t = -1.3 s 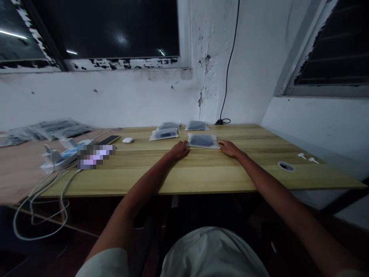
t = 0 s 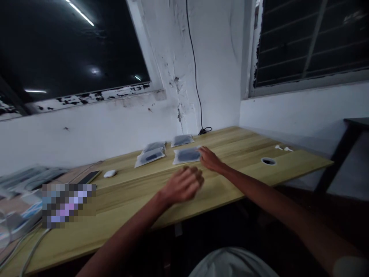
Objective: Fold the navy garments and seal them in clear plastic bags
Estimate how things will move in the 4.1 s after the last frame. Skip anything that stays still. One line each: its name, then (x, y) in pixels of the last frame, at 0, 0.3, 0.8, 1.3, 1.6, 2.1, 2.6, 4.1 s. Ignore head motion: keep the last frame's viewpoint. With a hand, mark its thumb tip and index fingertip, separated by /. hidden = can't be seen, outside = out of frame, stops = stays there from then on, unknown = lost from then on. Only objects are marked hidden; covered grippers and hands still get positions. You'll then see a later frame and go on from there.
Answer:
translucent plastic bag: (187, 155) (185, 152) (181, 155) (180, 158) (179, 159) (180, 157) (178, 158) (175, 159)
navy garment: (188, 155) (187, 153) (184, 154) (187, 155) (186, 155) (186, 154) (184, 155) (180, 156)
left hand: (189, 177)/(195, 174) (179, 167)/(180, 160) (175, 169)/(179, 163) (179, 170)/(183, 164) (182, 169)/(183, 164) (182, 169)/(184, 165) (167, 163)/(171, 159) (171, 166)/(173, 165)
right hand: (201, 158)/(195, 152) (187, 166)/(186, 163) (182, 167)/(186, 163) (182, 168)/(184, 166) (183, 168)/(182, 167) (184, 168)/(184, 167) (199, 155)/(198, 155) (196, 158)/(194, 157)

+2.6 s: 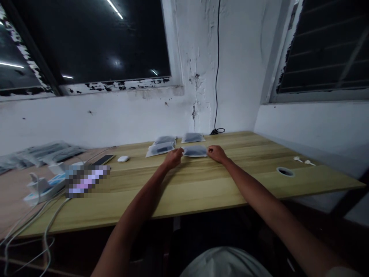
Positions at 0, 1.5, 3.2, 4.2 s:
translucent plastic bag: (195, 152) (191, 153) hidden (189, 159)
navy garment: (195, 152) (191, 152) (203, 150) (202, 161)
right hand: (210, 153)/(209, 154) (206, 156)/(205, 155) (207, 142)/(207, 143) (204, 160)/(199, 151)

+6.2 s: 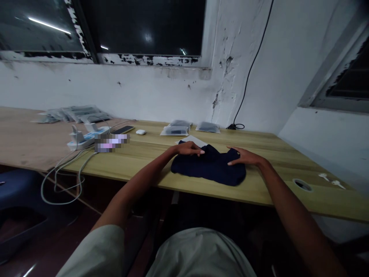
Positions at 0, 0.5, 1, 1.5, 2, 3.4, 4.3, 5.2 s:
navy garment: (209, 165) (212, 161) (211, 161) (210, 158) (211, 150) (216, 158) (219, 161) (222, 165)
left hand: (204, 153)/(198, 158) (208, 167)/(213, 151) (205, 164)/(211, 152) (191, 170)/(194, 163) (190, 161)/(196, 155) (191, 151)/(188, 148) (210, 161)/(213, 151) (211, 177)/(221, 174)
right hand: (229, 162)/(225, 147) (232, 152)/(232, 140) (227, 156)/(226, 152) (238, 173)/(229, 163) (235, 165)/(231, 158) (234, 159)/(236, 157) unknown

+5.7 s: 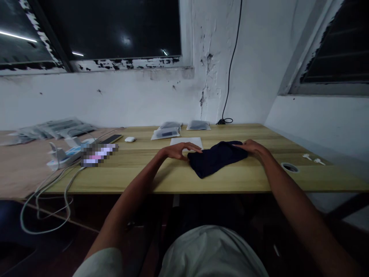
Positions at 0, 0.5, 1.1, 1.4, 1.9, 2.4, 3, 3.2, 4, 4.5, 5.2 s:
translucent plastic bag: (187, 142) (187, 142) (187, 142) (187, 142) (187, 142) (184, 144) (195, 145) (205, 148) (202, 143) (194, 143) (193, 141)
navy garment: (217, 157) (217, 159) (220, 165) (216, 159) (214, 160) (218, 157) (225, 122) (187, 160) (202, 151) (195, 146) (192, 145)
left hand: (190, 162)/(203, 154) (193, 163)/(206, 163) (208, 169)/(211, 168) (204, 151)/(203, 152) (204, 152)/(202, 152) (189, 154)/(189, 148) (187, 152)/(189, 150) (193, 153)/(195, 151) (199, 156)/(205, 149) (187, 151)/(189, 147) (180, 148)/(180, 143)
right hand: (234, 147)/(242, 151) (226, 143)/(223, 138) (219, 157)/(212, 155) (215, 154)/(209, 151) (213, 156)/(208, 145) (213, 159)/(212, 154) (220, 132)/(229, 123) (196, 159)/(191, 155) (203, 153)/(202, 151) (202, 150)/(197, 141) (206, 148)/(203, 146)

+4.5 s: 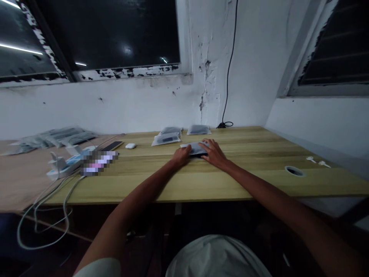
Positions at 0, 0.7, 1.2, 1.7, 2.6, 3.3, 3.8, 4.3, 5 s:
translucent plastic bag: (195, 148) (195, 146) (193, 146) (201, 143) (197, 143) (205, 134) stops
navy garment: (197, 151) (196, 149) (195, 147) (201, 143) (197, 143) (205, 134) stops
translucent plastic bag: (167, 139) (167, 139) (167, 139) (167, 139) (167, 139) (183, 150) (191, 150) (190, 148) (202, 144)
navy garment: (168, 139) (168, 139) (168, 139) (168, 139) (168, 139) (183, 149) (191, 149) (190, 147) (203, 144)
left hand: (188, 156)/(191, 151) (182, 153)/(181, 148) (202, 158)/(199, 158) (186, 145)/(184, 148) (175, 149)/(170, 147) (183, 157)/(176, 156) (202, 163)/(201, 161) (201, 158)/(202, 156) (185, 149)/(185, 149)
right hand: (204, 155)/(199, 145) (208, 152)/(205, 150) (202, 156)/(202, 159) (217, 144)/(219, 145) (197, 152)/(199, 150) (209, 147)/(210, 145) (203, 151)/(208, 159) (201, 154)/(205, 157) (217, 142)/(221, 144)

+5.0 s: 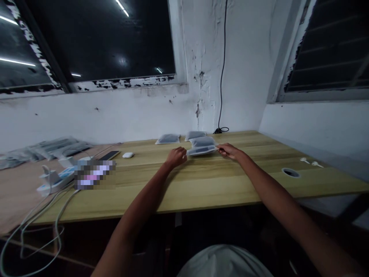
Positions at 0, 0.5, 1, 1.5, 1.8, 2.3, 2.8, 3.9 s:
translucent plastic bag: (202, 150) (201, 150) (198, 149) (203, 151) (195, 154) (184, 155) (165, 155) (165, 155)
navy garment: (202, 150) (201, 153) (199, 155) (198, 157) (201, 161) (208, 145) (203, 159) (205, 160)
left hand: (185, 156)/(185, 156) (189, 158)/(188, 159) (194, 158)/(193, 159) (193, 161)/(194, 152) (197, 167)/(196, 154) (191, 164)/(186, 160) (189, 152)/(189, 147) (183, 161)/(180, 159)
right hand: (216, 147)/(220, 149) (212, 146)/(215, 148) (199, 165)/(201, 163) (198, 165)/(193, 159) (204, 162)/(198, 157) (216, 136)/(214, 138) (213, 147)/(211, 143) (226, 153)/(224, 149)

